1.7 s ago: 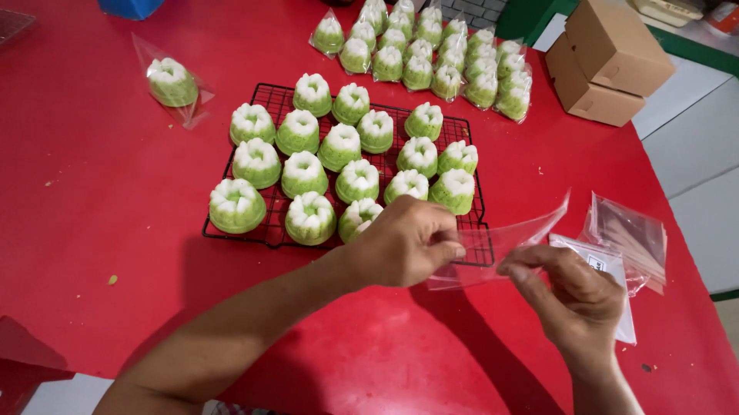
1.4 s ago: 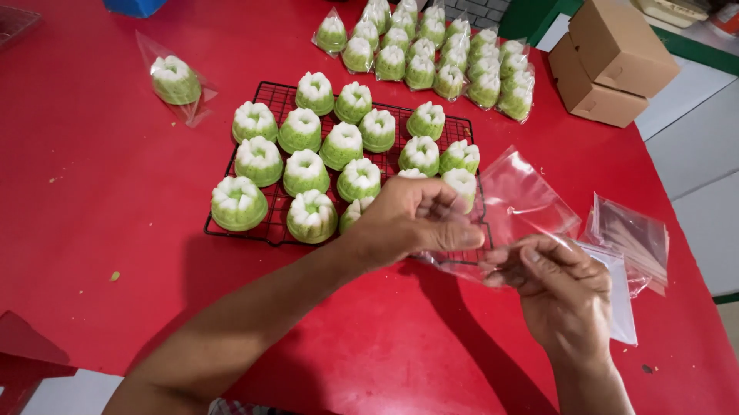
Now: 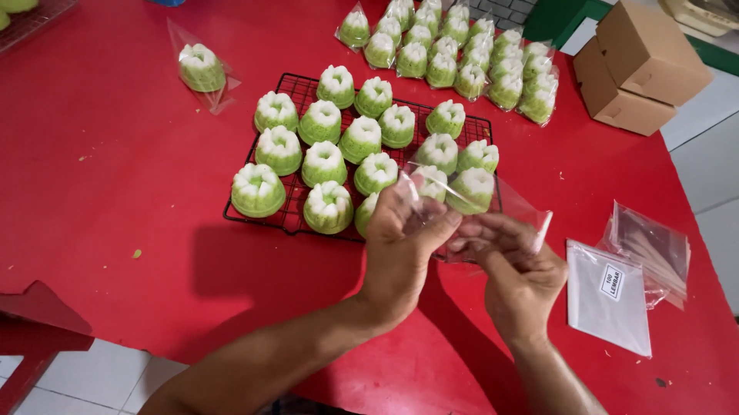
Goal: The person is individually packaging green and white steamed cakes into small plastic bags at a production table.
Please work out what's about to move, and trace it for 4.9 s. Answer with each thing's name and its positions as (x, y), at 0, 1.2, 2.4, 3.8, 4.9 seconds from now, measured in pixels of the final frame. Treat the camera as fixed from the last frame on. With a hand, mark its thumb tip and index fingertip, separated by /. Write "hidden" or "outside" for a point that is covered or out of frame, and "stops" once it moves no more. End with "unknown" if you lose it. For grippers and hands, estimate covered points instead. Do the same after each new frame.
clear plastic bag: (473, 217) (477, 205) (422, 229) (397, 190) (395, 137)
green and white steamed cake: (472, 190) (472, 190) (472, 190) (501, 255) (468, 236)
left hand: (454, 213)/(427, 179) (464, 218)/(454, 224) (420, 203)/(391, 158) (361, 161)/(345, 84) (420, 177)/(409, 110)
right hand: (474, 242)/(479, 220) (494, 236)/(482, 220) (422, 307)/(403, 275) (502, 305)/(495, 275) (437, 268)/(500, 201)

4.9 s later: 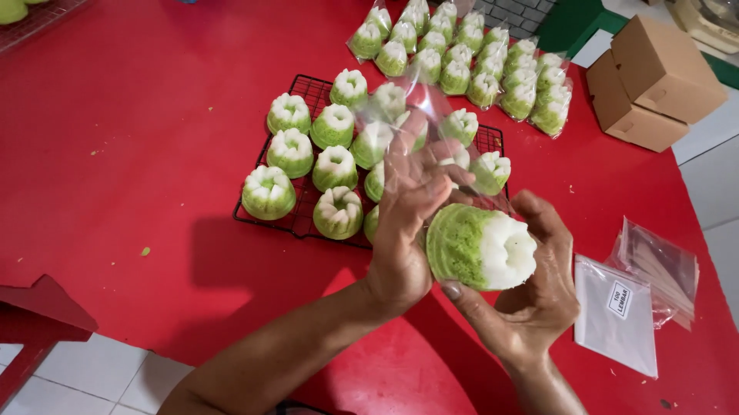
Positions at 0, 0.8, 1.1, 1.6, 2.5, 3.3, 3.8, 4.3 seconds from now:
clear plastic bag: (413, 144) (456, 135) (454, 136) (463, 131) (483, 134) (489, 135) (486, 136) (499, 137)
green and white steamed cake: (482, 247) (508, 200) (503, 193) (497, 188) (500, 188) (504, 173) (494, 179) (495, 176)
left hand: (438, 186)/(427, 117) (492, 259)/(439, 162) (469, 227)/(456, 177) (467, 198)/(446, 164) (475, 203)/(465, 203) (475, 201)/(466, 178) (469, 205)/(477, 195) (464, 197)/(475, 187)
right hand: (449, 277)/(515, 213) (494, 230)/(516, 198) (500, 215)/(495, 188) (481, 222)/(506, 177) (472, 200)/(522, 183) (492, 206)/(510, 169) (470, 201)/(497, 173) (465, 196)/(499, 168)

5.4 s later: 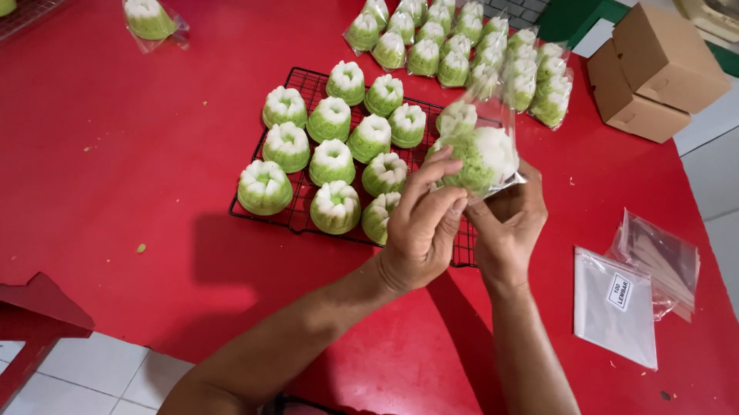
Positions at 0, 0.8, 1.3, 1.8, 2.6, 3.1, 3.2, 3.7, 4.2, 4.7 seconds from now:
clear plastic bag: (483, 136) (486, 154) (494, 157) (480, 168) (408, 188) (431, 199) (431, 202) (428, 204) (430, 168) (238, 42)
green and white steamed cake: (476, 159) (477, 162) (485, 160) (475, 159) (396, 168) (417, 181) (420, 183) (422, 189) (428, 156) (249, 52)
left hand: (459, 199)/(468, 196) (471, 226)/(472, 229) (473, 234)/(482, 236) (476, 248)/(480, 253) (368, 128)/(398, 129) (395, 137)/(419, 140) (399, 144)/(419, 146) (403, 147)/(405, 151) (411, 120)/(417, 147) (251, 36)/(257, 50)
right hand: (458, 187)/(495, 161) (467, 194)/(493, 170) (467, 198)/(499, 168) (455, 189)/(495, 168) (420, 225)/(464, 189) (406, 216)/(453, 151) (409, 222)/(454, 156) (407, 222)/(448, 170) (407, 182)/(449, 143) (400, 175)/(404, 157)

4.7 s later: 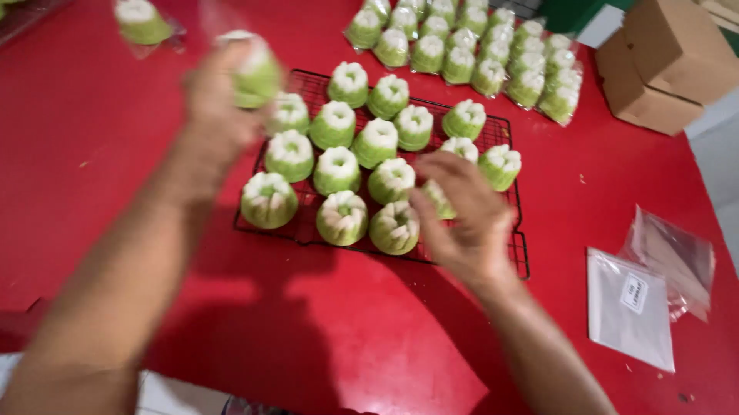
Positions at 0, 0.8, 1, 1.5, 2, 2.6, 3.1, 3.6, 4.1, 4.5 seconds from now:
clear plastic bag: (240, 63) (200, 76) stops
green and white steamed cake: (252, 71) (201, 70) stops
clear plastic bag: hidden (671, 248) (637, 223) (601, 205) (511, 290) (487, 277) (521, 299) (560, 278) (619, 214) (592, 222)
loose pile of clear plastic bags: (672, 259) (684, 277) (675, 266) (642, 238) stops
left hand: (250, 44)/(257, 57) (191, 47)/(173, 48) (171, 37)/(179, 52) (366, 87)/(371, 72) (524, 275)/(516, 266) (474, 260)/(454, 265) (501, 270)/(497, 276) (554, 263)/(554, 268) (603, 200)/(594, 207) (591, 220)/(579, 218)
right hand: (413, 190)/(416, 171) (642, 239)/(651, 261) (617, 227)/(612, 220) (605, 205)/(598, 201) (548, 278)/(535, 278) (597, 301)/(522, 241) (574, 281)/(597, 263) (587, 318)/(596, 315) (591, 346)/(611, 324) (598, 347)/(612, 338)

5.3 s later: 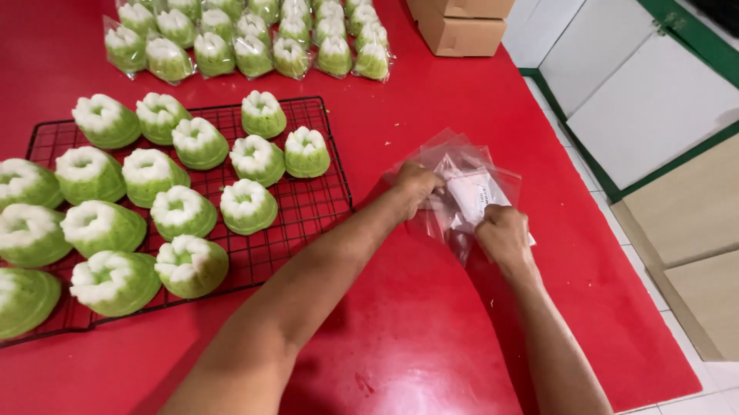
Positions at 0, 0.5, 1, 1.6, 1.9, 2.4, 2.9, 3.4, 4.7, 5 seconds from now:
clear plastic bag: (445, 184) (387, 183) (224, 239) (114, 267) (104, 303) (122, 308) (26, 347) outside outside outside
labeled pack of plastic bags: (485, 207) (478, 213) (462, 230) stops
left hand: (447, 184)/(442, 183) (382, 157)/(387, 161) (214, 250)/(192, 264) (102, 290)/(83, 308) (58, 341)/(50, 351) outside/(2, 361) outside/(103, 271) outside outside outside
right hand: (486, 231)/(480, 233) (453, 232)/(470, 228) (274, 251)/(277, 178) (164, 296)/(143, 296) (170, 297)/(143, 278) (139, 286)/(131, 279) outside outside outside outside

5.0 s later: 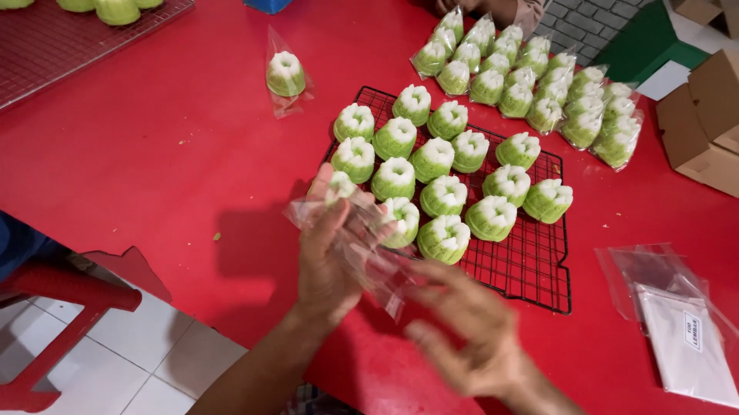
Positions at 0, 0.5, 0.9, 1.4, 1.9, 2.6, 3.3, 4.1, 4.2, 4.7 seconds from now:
clear plastic bag: (352, 248) (343, 223) (350, 217) (370, 222) (377, 203) (385, 170) (433, 145) (438, 144) (439, 141) (460, 151)
green and white steamed cake: (443, 239) (442, 236) (480, 247) (450, 279) (444, 266) (448, 227) (476, 203) (470, 197) (473, 196) (491, 195)
left hand: (342, 204)/(328, 169) (315, 179)/(324, 165) (328, 179)/(328, 140) (367, 195)/(355, 141) (369, 189)/(361, 145) (401, 178)/(426, 170) (468, 245)/(420, 166) (430, 207)/(431, 181) (432, 209)/(433, 187) (460, 205)/(470, 175)
right hand: (410, 326)/(407, 290) (429, 257)/(465, 225) (474, 266)/(483, 233) (446, 316)/(460, 249) (433, 297)/(447, 246) (429, 259)/(472, 203) (454, 228)/(495, 195) (442, 224)/(481, 190) (445, 221)/(489, 187) (454, 218)/(517, 183)

